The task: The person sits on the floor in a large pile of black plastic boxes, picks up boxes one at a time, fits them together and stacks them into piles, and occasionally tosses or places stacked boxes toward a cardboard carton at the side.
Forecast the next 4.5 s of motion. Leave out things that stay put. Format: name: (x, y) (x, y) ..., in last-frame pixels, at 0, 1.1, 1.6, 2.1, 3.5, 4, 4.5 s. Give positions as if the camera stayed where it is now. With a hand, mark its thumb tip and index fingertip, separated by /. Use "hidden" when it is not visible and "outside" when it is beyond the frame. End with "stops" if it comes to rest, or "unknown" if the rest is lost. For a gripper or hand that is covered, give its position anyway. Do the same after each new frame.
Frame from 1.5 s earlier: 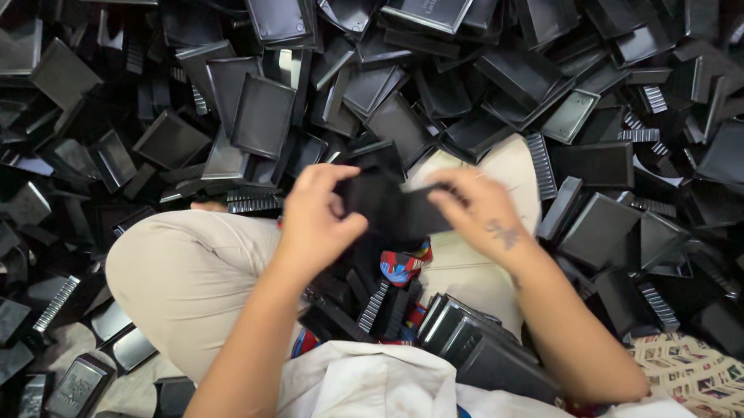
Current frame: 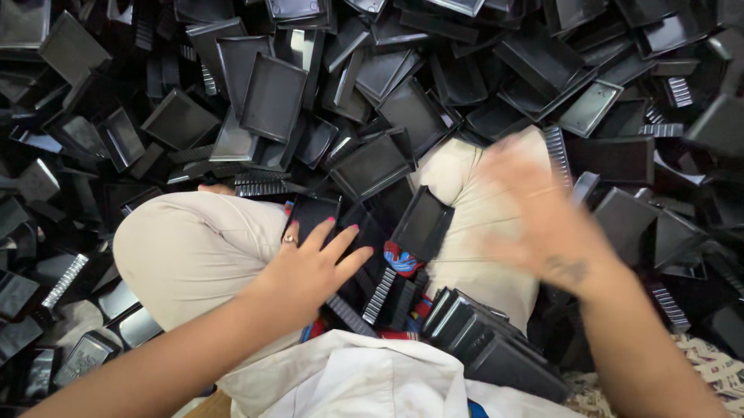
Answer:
bunch of black plastic box halves: (331, 250) (255, 216) (346, 127) (525, 71) hidden hidden hidden
bunch of black plastic box halves: (387, 296) (390, 267) (526, 173) (617, 91) hidden hidden hidden
left hand: (322, 291)/(381, 238) (218, 197)/(300, 150) (311, 99)/(386, 34) (444, 141)/(457, 116) (262, 250)/(249, 198) (151, 183)/(101, 147) (418, 274)/(416, 257)
right hand: (491, 248)/(496, 178) (418, 289)/(365, 272) (502, 231)/(493, 146) (659, 102)/(654, 95) (568, 166)/(609, 105) (440, 208)/(454, 175) (534, 198)/(571, 152)

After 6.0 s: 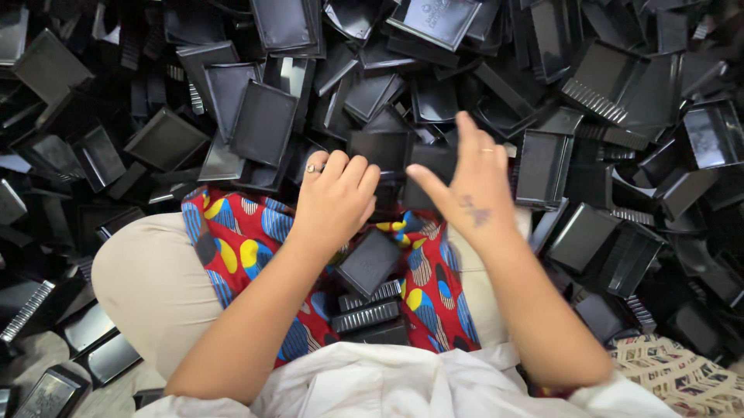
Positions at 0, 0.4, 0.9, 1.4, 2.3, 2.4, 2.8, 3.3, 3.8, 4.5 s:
black plastic box: hidden hidden (343, 198) (345, 184) (372, 196) (372, 196) (402, 267) (408, 283) stops
black plastic box: hidden hidden hidden hidden hidden hidden hidden (362, 201) (380, 192) (369, 197)
left hand: (369, 198)/(370, 176) (378, 190)/(361, 160) (352, 203)/(362, 166) (354, 178)/(352, 156) (341, 184)/(368, 163) (341, 186)/(368, 165) (365, 207)/(355, 155) (353, 188)/(335, 178) (376, 212)/(368, 146) (375, 197)/(382, 180)
right hand: (414, 175)/(463, 117) (406, 202)/(433, 134) (465, 124)/(488, 96) (506, 99)/(518, 74) (368, 223)/(385, 153) (368, 225)/(385, 155) (439, 311)/(399, 220) (463, 182)/(467, 165) (411, 219)/(416, 191) (497, 154)/(500, 123)

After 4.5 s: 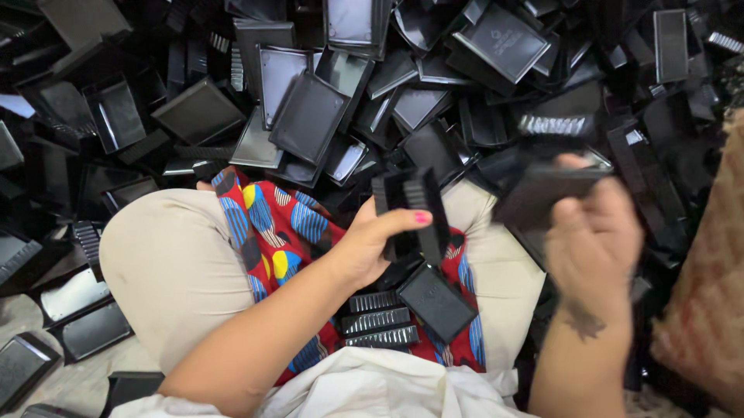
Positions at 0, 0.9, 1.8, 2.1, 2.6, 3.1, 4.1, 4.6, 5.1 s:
black plastic box: (409, 215) (422, 217) (417, 213) (404, 207) (397, 222) (397, 237) (399, 294) stops
black plastic box: hidden hidden hidden hidden hidden hidden (400, 212) (386, 176) (375, 179)
left hand: (418, 217)/(423, 199) (439, 262)/(434, 189) (381, 200)/(402, 170) (383, 208)/(394, 169) (375, 204)/(391, 170) (396, 216)/(408, 197) (394, 233)/(406, 184) (397, 202)/(392, 159) (333, 158)/(372, 132)
right hand: (549, 196)/(555, 165) (434, 275)/(451, 206) (444, 219)/(447, 187) (391, 249)/(427, 181) (388, 254)/(415, 189) (384, 290)/(403, 211) (530, 221)/(596, 189) outside (437, 193)/(487, 109)

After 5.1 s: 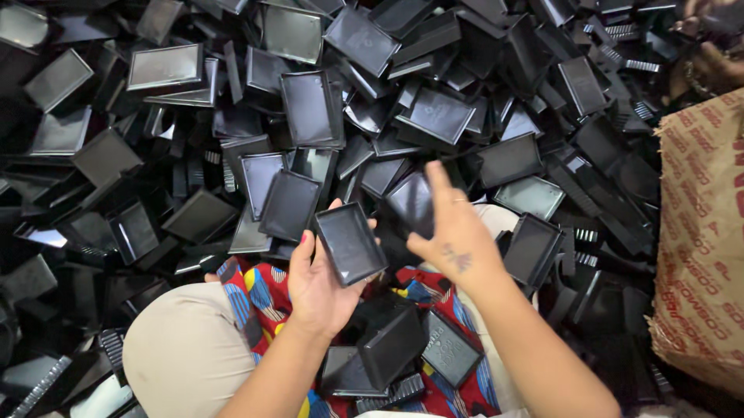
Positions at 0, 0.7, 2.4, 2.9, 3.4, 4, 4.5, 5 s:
cardboard carton with red-printed tape: (703, 238) (703, 238) hidden outside outside outside outside (604, 53)
black plastic box: (350, 243) (369, 289) (378, 261) (377, 283) (386, 281) (385, 279) (387, 279) (378, 290)
left hand: (308, 232)/(341, 204) (347, 258)/(376, 232) (402, 250)/(394, 219) (373, 266)/(379, 242) (386, 259)/(386, 242) (388, 254)/(388, 244) (395, 262)/(392, 248) (380, 259)/(382, 247)
right hand: (409, 244)/(432, 166) (489, 233)/(517, 207) unknown

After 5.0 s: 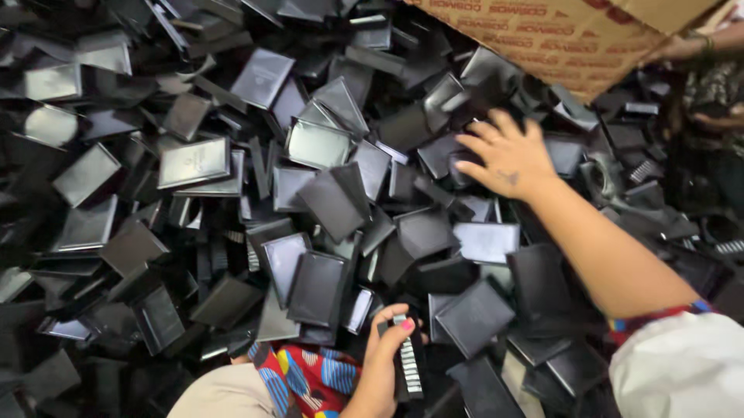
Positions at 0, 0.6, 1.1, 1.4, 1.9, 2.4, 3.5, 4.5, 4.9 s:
black plastic box: (406, 358) (395, 352) (387, 350) (401, 350) (414, 354) (417, 354) (433, 351) outside outside
black plastic box: hidden hidden hidden hidden hidden hidden hidden (380, 337) (404, 328)
left hand: (405, 326)/(404, 309) (402, 321)/(401, 305) (394, 320)/(397, 306) (407, 321)/(405, 306) (417, 322)/(415, 309) (419, 323)/(418, 311) (431, 330)/(418, 300) (365, 345)/(376, 274) (382, 309)/(398, 281)
right hand: (460, 171)/(462, 136) (625, 200)/(653, 184) (527, 231)/(545, 206) (711, 253)/outside (565, 326)/(548, 294) (509, 343)/(508, 304) (485, 370)/(500, 309) outside/(479, 348) (473, 278)/(468, 251)

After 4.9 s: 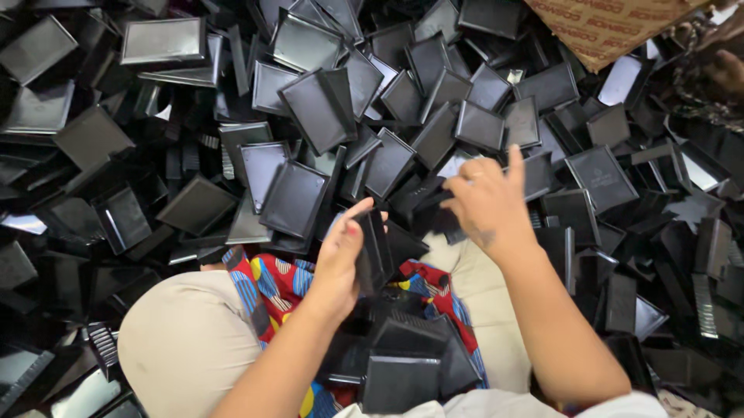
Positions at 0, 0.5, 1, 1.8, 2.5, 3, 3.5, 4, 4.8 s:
black plastic box: (372, 250) (388, 254) (408, 263) (466, 347) stops
black plastic box: hidden hidden hidden (382, 232) (405, 212) (410, 246) (391, 259) (450, 304) hidden
black plastic box half: hidden hidden hidden hidden hidden hidden hidden (341, 258) (372, 254)
left hand: (351, 223)/(371, 204) (390, 251)/(376, 208) (374, 257)/(372, 206) (392, 257)/(367, 198) (395, 254)/(371, 194) (412, 286)/(404, 214) (390, 244)/(393, 214) (300, 207)/(334, 187) (353, 239)/(377, 207)
right hand: (446, 209)/(445, 180) (403, 272)/(400, 232) (439, 301)/(417, 273) (462, 258)/(475, 209) (430, 243)/(430, 191) (409, 282)/(418, 216) (389, 292)/(393, 215) (538, 266)/(473, 235) (443, 229)/(435, 188)

